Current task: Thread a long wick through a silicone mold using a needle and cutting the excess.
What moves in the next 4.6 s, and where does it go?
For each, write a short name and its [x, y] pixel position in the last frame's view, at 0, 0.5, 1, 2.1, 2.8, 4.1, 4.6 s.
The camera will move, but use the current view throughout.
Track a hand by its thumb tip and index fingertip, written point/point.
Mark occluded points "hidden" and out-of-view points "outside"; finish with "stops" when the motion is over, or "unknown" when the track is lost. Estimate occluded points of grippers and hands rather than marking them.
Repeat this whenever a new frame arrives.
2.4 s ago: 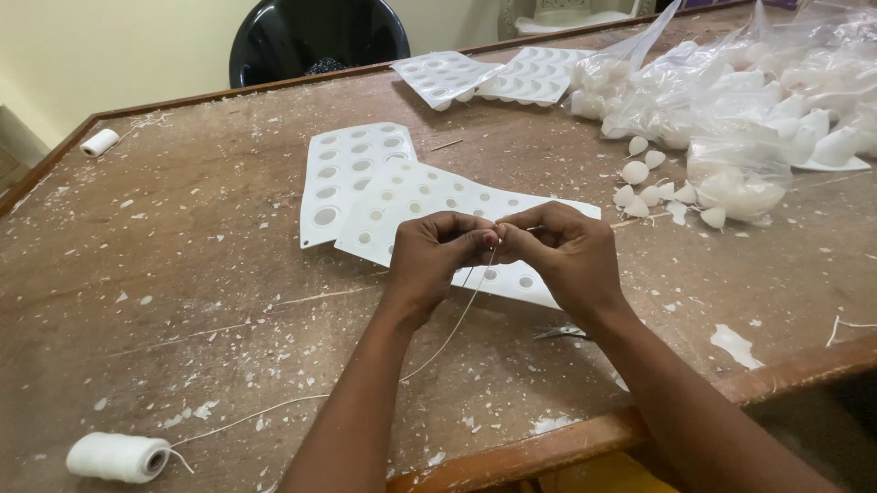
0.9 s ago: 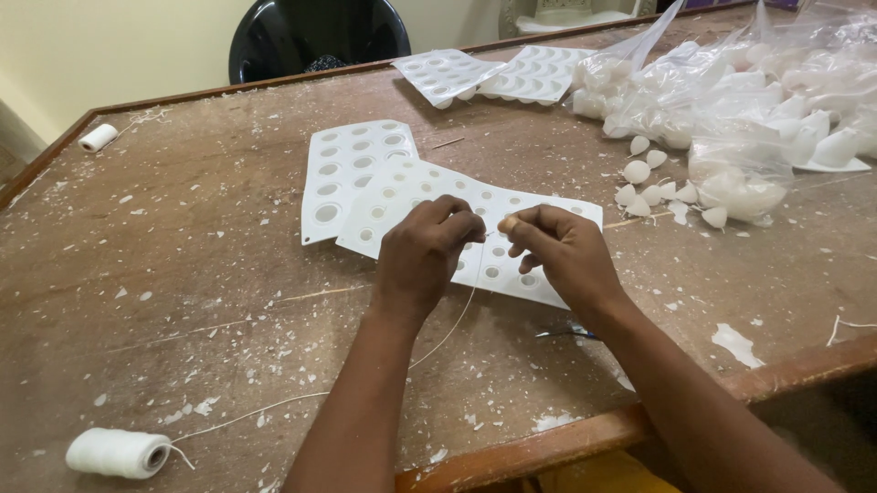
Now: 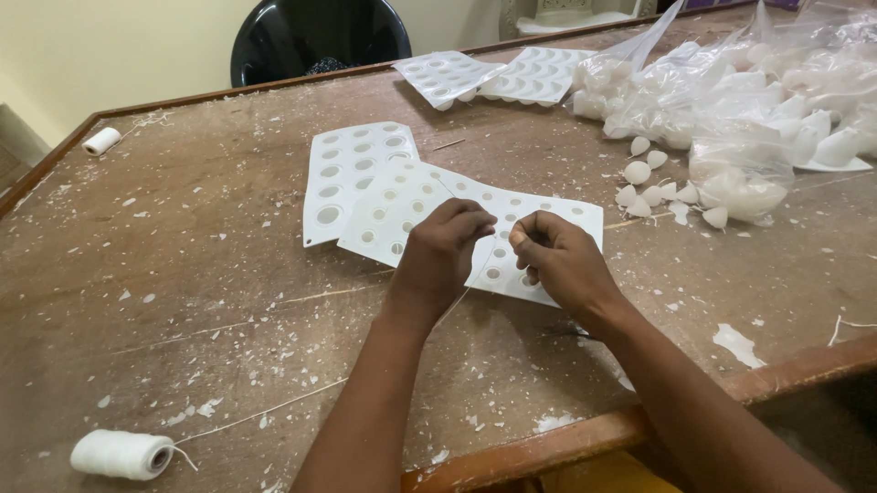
white silicone mold with small cavities: [469, 230] [469, 230] [469, 230] [469, 230] [469, 230] [466, 224] [447, 218]
long metal needle: [485, 223] [486, 206] [467, 188] [475, 191] [485, 199] [515, 213] [475, 280]
white wick thread: [438, 323] [425, 360] [422, 357] [425, 362] [446, 306] [438, 366] [425, 404]
left hand: [485, 231]/[492, 219] [494, 235]/[483, 201] [481, 220]/[474, 205] [485, 227]/[482, 207] [488, 225]/[486, 225] [494, 257]/[499, 245] [416, 211]/[434, 214]
right hand: [512, 232]/[511, 245] [517, 225]/[519, 235] [494, 243]/[495, 236] [495, 240]/[499, 244] [494, 238]/[504, 233] [517, 235]/[512, 215] [490, 299]/[486, 293]

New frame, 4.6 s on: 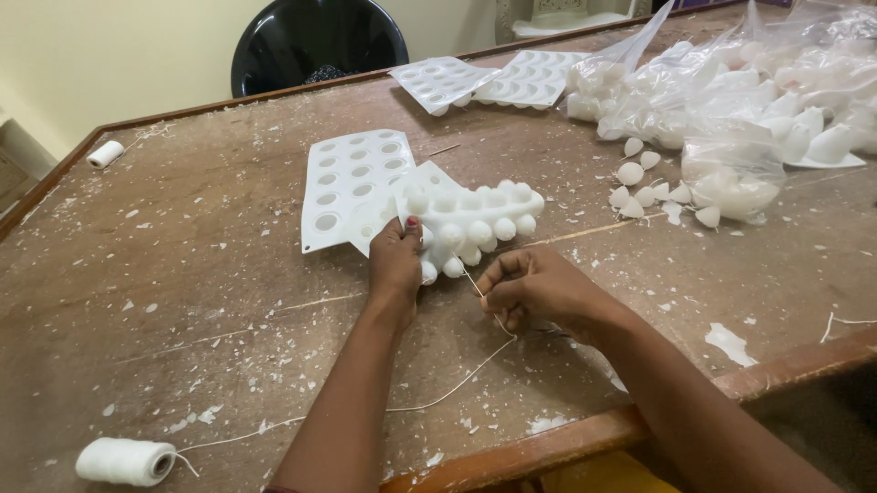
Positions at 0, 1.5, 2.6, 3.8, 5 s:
white silicone mold with small cavities: [445, 222] [477, 230] [468, 246] [471, 235] [455, 241]
long metal needle: [473, 282] hidden [506, 218] [622, 189] [645, 235]
white wick thread: [425, 405] [429, 383] [451, 339] [338, 373] [323, 401]
left hand: [415, 215]/[433, 218] [488, 241]/[488, 232] [493, 257]/[503, 239] [482, 246]/[477, 219] [454, 215]/[455, 232]
right hand: [488, 302]/[484, 295] [507, 256]/[506, 252] [508, 227]/[510, 226] [611, 195]/[622, 178] [608, 351]/[582, 310]

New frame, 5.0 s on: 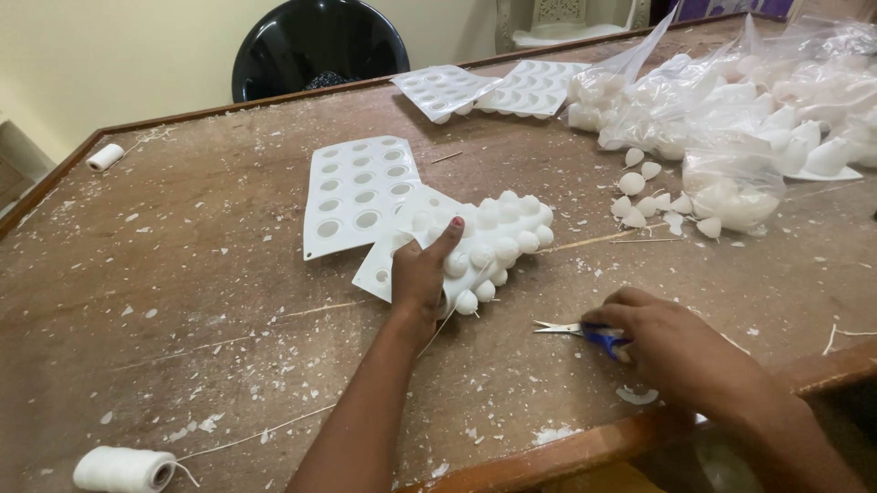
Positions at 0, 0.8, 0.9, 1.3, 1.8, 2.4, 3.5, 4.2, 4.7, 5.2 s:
white silicone mold with small cavities: [459, 246] [462, 247] [464, 248] [462, 247] [463, 250] [463, 249] [529, 274] [535, 219] stops
long metal needle: [647, 241] [647, 241] [647, 241] [647, 241] [647, 241] [647, 241] [668, 243] hidden hidden hidden
blue-handled scissors: [589, 333] [590, 340] [562, 343] [542, 320] [531, 307] [540, 301] [616, 347] stops
left hand: [459, 220]/[459, 237] [471, 234]/[463, 239] [470, 235]/[463, 241] [469, 233]/[465, 237] [472, 236]/[465, 239] [472, 237]/[464, 243] [538, 330]/[541, 256] [401, 208]/[376, 208] [493, 308]/[475, 298] [489, 291]/[479, 292]
right hand: [612, 357]/[585, 316] [607, 359]/[597, 338] [587, 370]/[578, 339] [565, 333]/[545, 327] [549, 315]/[540, 319] [553, 309]/[538, 315] [662, 267]/[672, 272] [601, 142]/[608, 143] [647, 212]/[654, 209] [673, 241]/[677, 241]

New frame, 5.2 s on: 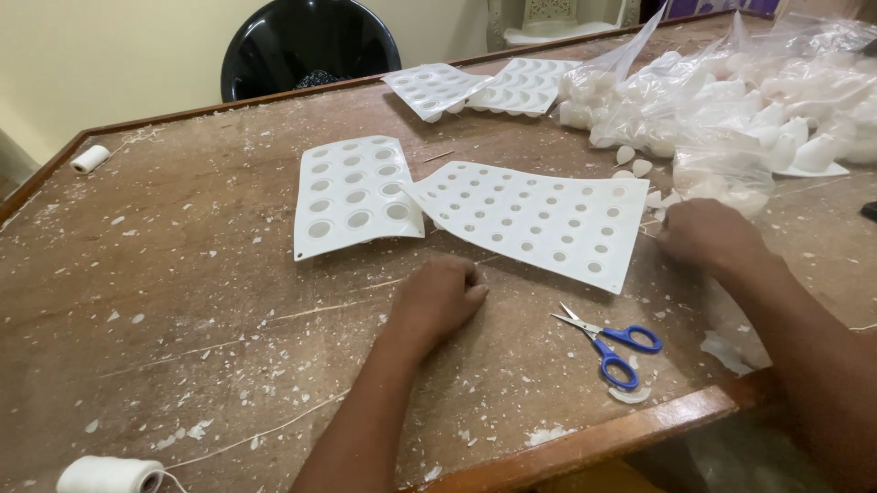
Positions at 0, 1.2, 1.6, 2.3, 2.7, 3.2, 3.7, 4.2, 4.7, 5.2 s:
long metal needle: hidden [481, 213] [462, 214] [457, 222] [457, 222] [452, 225] [450, 225] [433, 243] [438, 245] [417, 243]
white wick thread: [329, 401] [325, 379] [326, 377] [325, 382] [328, 385] [328, 386] [328, 385] [320, 390] [321, 389] [326, 383]
left hand: [483, 291]/[472, 292] [451, 265]/[456, 271] [454, 263]/[454, 268] [456, 265]/[454, 269] [455, 266]/[454, 269] [456, 265]/[453, 270] [458, 266]/[458, 271] [443, 256]/[449, 260] [450, 260]/[456, 266] [449, 259]/[451, 270]
right hand: [667, 236]/[671, 237] [478, 240]/[474, 241] [467, 244]/[467, 233] [465, 252]/[465, 241] [464, 252]/[463, 241] [463, 254]/[462, 242] [463, 254]/[460, 241] [462, 267]/[462, 256] [462, 266]/[465, 259] [479, 253]/[478, 262]

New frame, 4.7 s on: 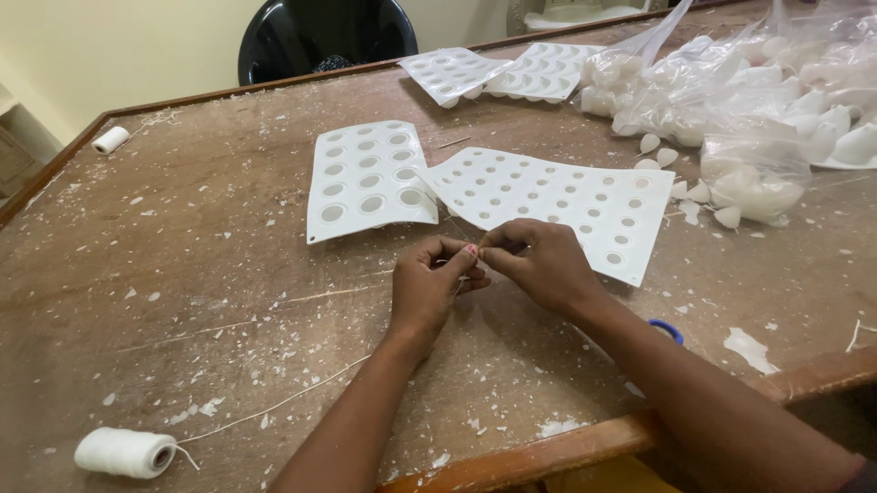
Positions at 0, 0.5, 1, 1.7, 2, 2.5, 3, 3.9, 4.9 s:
white silicone mold with small cavities: [555, 204] [555, 204] [555, 204] [555, 204] [555, 204] [555, 204] [574, 200] [491, 207] [485, 214]
long metal needle: [459, 231] [438, 228] [440, 228] [456, 236] [455, 239] [477, 233] [579, 233] [530, 215] [494, 241]
white wick thread: [337, 373] [343, 367] [344, 364] [344, 366] [343, 364] [349, 355] [504, 291] [448, 332] [428, 371]
left hand: [471, 248]/[476, 254] [469, 247]/[471, 258] [473, 249]/[469, 262] [470, 258]/[464, 267] [468, 257]/[460, 271] [478, 247]/[476, 260] [561, 258]/[572, 201] [445, 193]/[447, 194] [466, 204]/[456, 194]
right hand: [483, 254]/[485, 247] [501, 242]/[498, 251] [485, 251]/[479, 254] [482, 265]/[487, 238] [490, 262]/[490, 249] [488, 272]/[484, 257] [550, 271]/[553, 263] [532, 258]/[539, 250] [513, 289]/[512, 286]

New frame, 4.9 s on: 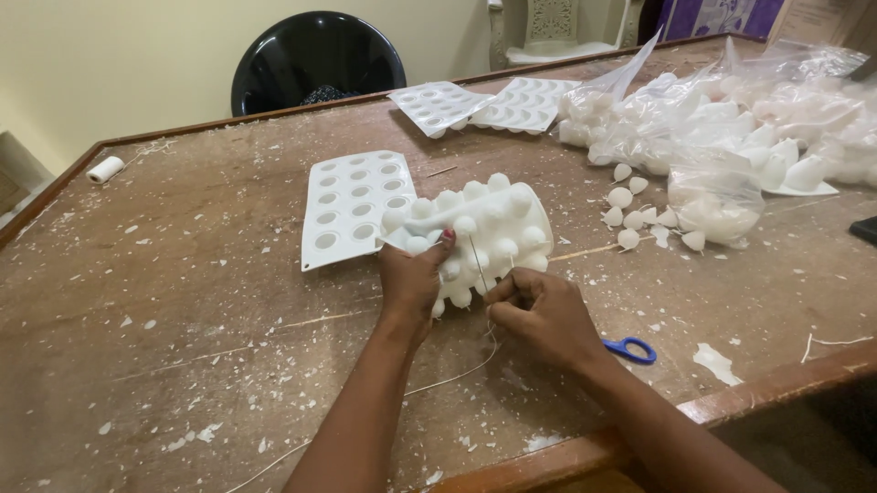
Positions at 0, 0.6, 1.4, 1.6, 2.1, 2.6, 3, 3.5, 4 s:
white silicone mold with small cavities: [469, 240] [474, 238] [530, 255] [543, 283] [520, 309] [519, 314] [500, 303] [505, 279] [502, 277]
long metal needle: [478, 266] [482, 263] hidden hidden hidden [601, 242] [623, 245] hidden hidden
white wick thread: [418, 390] [420, 393] [323, 433] [316, 449] [443, 356] [442, 368] [423, 364] [422, 361] [429, 341]
left hand: [452, 231]/[442, 222] [460, 234]/[452, 224] [507, 261]/[501, 259] [506, 266]/[497, 262] [504, 298]/[504, 270] [507, 304]/[514, 278] [471, 253]/[478, 269] [495, 277]/[497, 269] [492, 274]/[483, 269]
right hand: [496, 310]/[496, 307] [497, 308]/[495, 307] [555, 269]/[546, 272] [655, 239]/[651, 234] [539, 273]/[513, 257] [606, 222]/[598, 233] [630, 248]/[635, 227] [627, 272]/[628, 261] [628, 370]/[617, 355]

